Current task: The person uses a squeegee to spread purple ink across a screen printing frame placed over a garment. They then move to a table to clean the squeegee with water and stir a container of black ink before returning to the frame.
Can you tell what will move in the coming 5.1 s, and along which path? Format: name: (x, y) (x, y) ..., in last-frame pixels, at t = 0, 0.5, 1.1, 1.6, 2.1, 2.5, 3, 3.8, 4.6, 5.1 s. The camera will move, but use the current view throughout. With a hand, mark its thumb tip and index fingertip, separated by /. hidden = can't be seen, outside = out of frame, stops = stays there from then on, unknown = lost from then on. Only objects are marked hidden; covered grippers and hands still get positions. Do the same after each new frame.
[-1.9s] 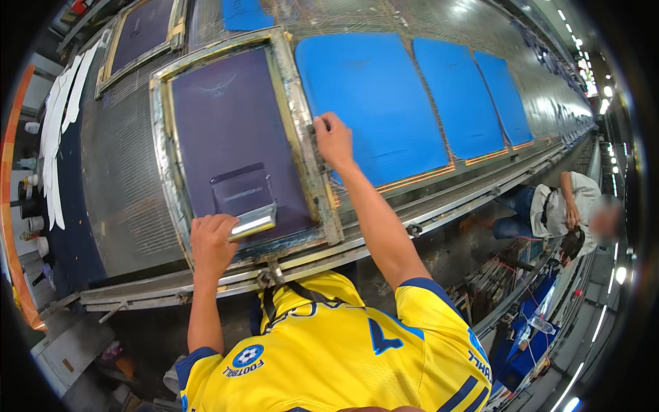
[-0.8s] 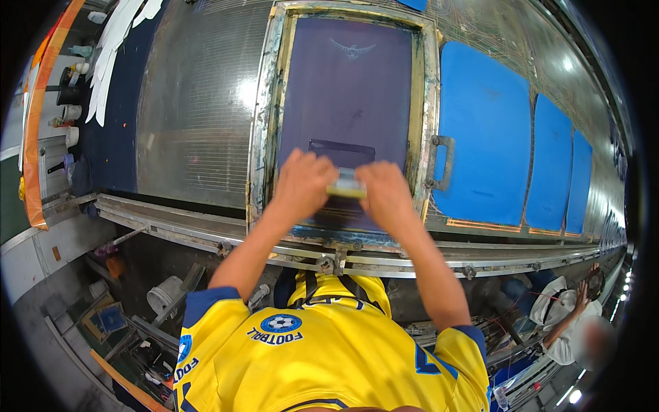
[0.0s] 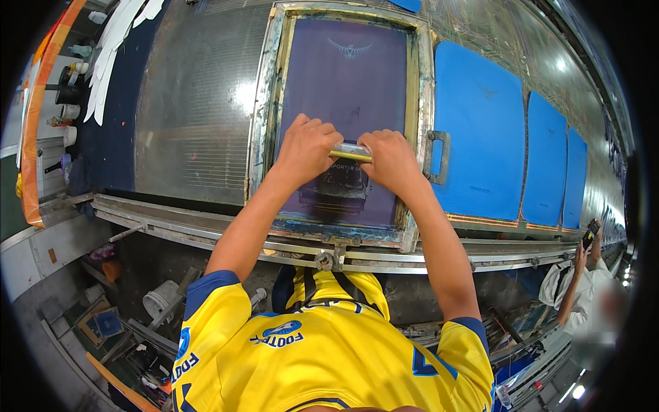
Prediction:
purple screen printing frame: (344, 117) (345, 116) (346, 113) (346, 111) (350, 105) (358, 96) (502, 177) (444, 267) (284, 160) (276, 179)
metal squeegee with yellow grip: (348, 153) (345, 196) (343, 180) (337, 203) (318, 175) (271, 156) (325, 137) (277, 258) (156, 182) (162, 186)
left hand: (330, 155)/(335, 147) (321, 203)/(332, 190) (324, 185)/(332, 173) (315, 209)/(329, 199) (307, 190)/(294, 181) (246, 151)/(257, 144) (310, 133)/(315, 112) (271, 273)/(260, 253) (149, 196)/(141, 174) (150, 196)/(149, 172)
right hand: (365, 167)/(365, 153) (441, 124)/(446, 128) (444, 128)/(445, 135) (444, 125)/(445, 132) (458, 124)/(460, 130) (459, 130)/(463, 133) (518, 301)/(512, 300) (462, 356)/(463, 352) (351, 335)/(360, 327) (325, 351)/(336, 346)

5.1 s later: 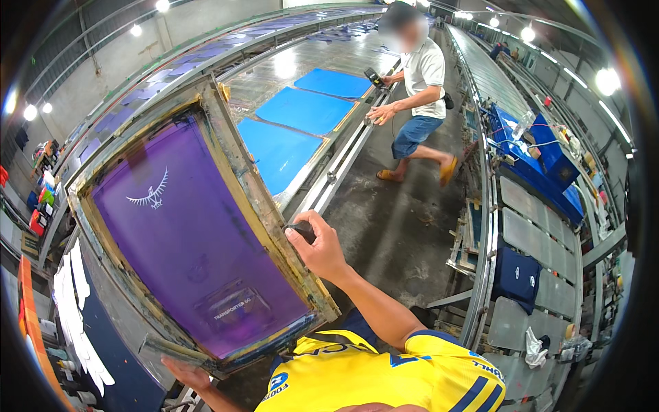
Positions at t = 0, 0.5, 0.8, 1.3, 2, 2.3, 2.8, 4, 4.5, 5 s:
purple screen printing frame: (194, 235) (195, 244) (197, 247) (174, 277) (163, 302) (172, 286) (176, 282) (181, 274) stops
metal squeegee with yellow grip: (177, 352) (180, 355) (178, 356) (177, 386) (194, 409) (188, 397) (182, 392) (179, 386) stops
left hand: (173, 362)/(161, 352) (164, 367)/(165, 355) (164, 367)/(164, 355) (182, 394)/(167, 389) outside (178, 409)/(176, 394) (176, 403)/(170, 397) (190, 388)/(165, 388) stops
right hand: (289, 230)/(295, 225) (293, 243)/(299, 236) (292, 246)/(299, 239) (251, 255)/(257, 245) (227, 269)/(232, 258) (242, 259)/(247, 250) (244, 257)/(250, 249) (254, 256)/(259, 248) stops

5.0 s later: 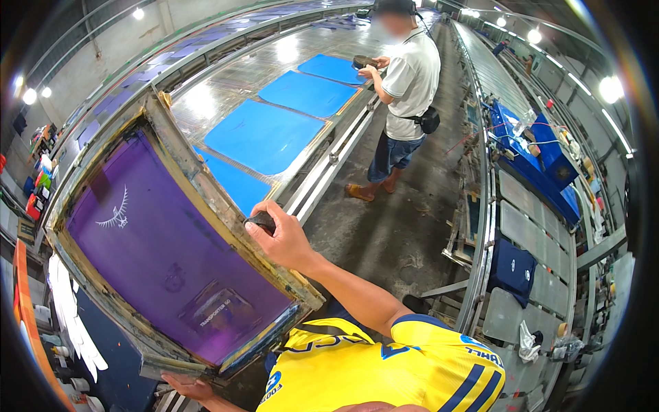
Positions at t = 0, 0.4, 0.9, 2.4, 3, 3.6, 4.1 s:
purple screen printing frame: (172, 249) (171, 249) (172, 247) (189, 230) (330, 104) (550, 159) (544, 151)
metal squeegee with yellow grip: (172, 369) (171, 369) (171, 367) (170, 356) (221, 231) (497, 154) (509, 134)
left hand: (182, 375)/(160, 373) (171, 375)/(159, 372) (183, 372)/(159, 370) (175, 362)/(155, 359) (201, 237)/(216, 209) (491, 148)/(491, 155) (505, 128)/(508, 135)
right hand: (249, 226)/(255, 219) (250, 226)/(257, 218) (252, 224)/(259, 216) (280, 217)/(287, 213) (437, 158)/(434, 161) (587, 231)/(586, 233) (587, 206)/(587, 211)

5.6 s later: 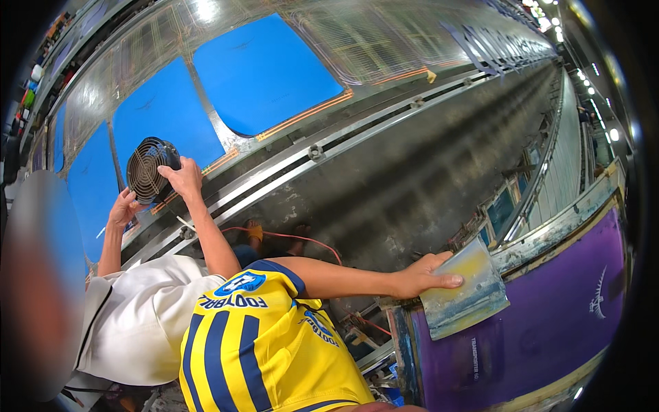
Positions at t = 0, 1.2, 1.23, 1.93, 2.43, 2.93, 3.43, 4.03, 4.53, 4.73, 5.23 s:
purple screen printing frame: (520, 314) (507, 134) (503, 128) (487, 78) (482, 60) (457, 51) (405, 44) (376, 40) (373, 37) (375, 40) (382, 43)
metal squeegee with yellow grip: (463, 290) (421, 132) (418, 129) (470, 94) (472, 82) (447, 71) (383, 49) (362, 55) stops
left hand: (460, 280)/(465, 272) (408, 115)/(418, 124) (408, 117)/(417, 125) (470, 91)/(456, 92) (474, 81)/(456, 78) (446, 70)/(434, 70) (378, 45)/(379, 52) (357, 52)/(356, 59) (357, 53)/(354, 64) (359, 55)/(355, 67) (361, 56)/(357, 72)
right hand: outside (579, 214)/(576, 214) (575, 209)/(573, 209) (528, 113)/(525, 112) (520, 89)/(518, 88) (501, 60)/(500, 64) (447, 38)/(447, 42) (423, 34)/(424, 37) stops

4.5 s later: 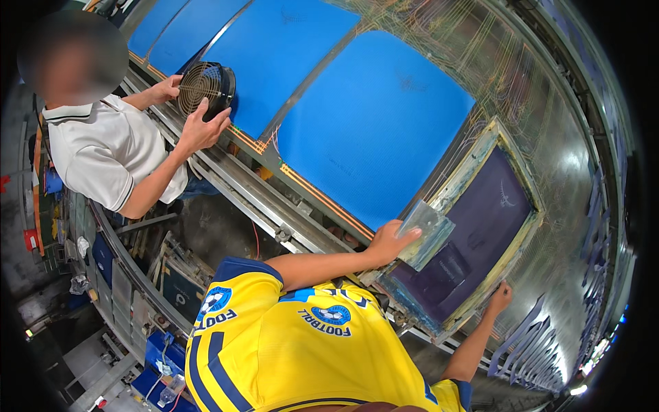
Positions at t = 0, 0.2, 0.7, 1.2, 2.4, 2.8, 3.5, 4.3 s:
purple screen printing frame: (468, 235) (466, 239) (466, 248) stops
left hand: (420, 232)/(413, 231) (420, 235)/(411, 234) (421, 238)/(407, 238) (421, 239)/(408, 240) (421, 241)/(407, 244) (421, 240)/(407, 243) (421, 241)/(406, 243) (418, 236)/(406, 238)

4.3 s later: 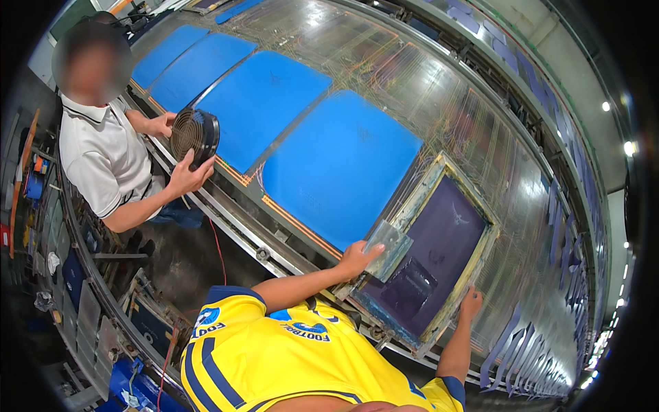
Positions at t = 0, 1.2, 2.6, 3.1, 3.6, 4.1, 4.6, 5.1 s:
purple screen printing frame: (424, 257) (428, 250) (334, 174) (335, 177) (334, 176) (336, 163) stops
metal squeegee with yellow grip: (386, 250) (376, 249) (254, 155) (297, 230) (306, 218) (324, 196) (326, 190) (328, 191)
left hand: (382, 246)/(372, 254) (371, 242)/(368, 248) (247, 153)/(257, 153) (283, 228)/(289, 217) (290, 214)/(296, 205) (310, 193)/(312, 184) (311, 191)/(318, 183) (315, 191)/(317, 183)
right hand: (472, 286)/(471, 294) (468, 281)/(466, 289) (407, 211)/(406, 214) (404, 215)/(402, 217) (399, 216)/(398, 220) (368, 195)/(378, 185) (335, 205)/(340, 197) (336, 206)/(342, 197)

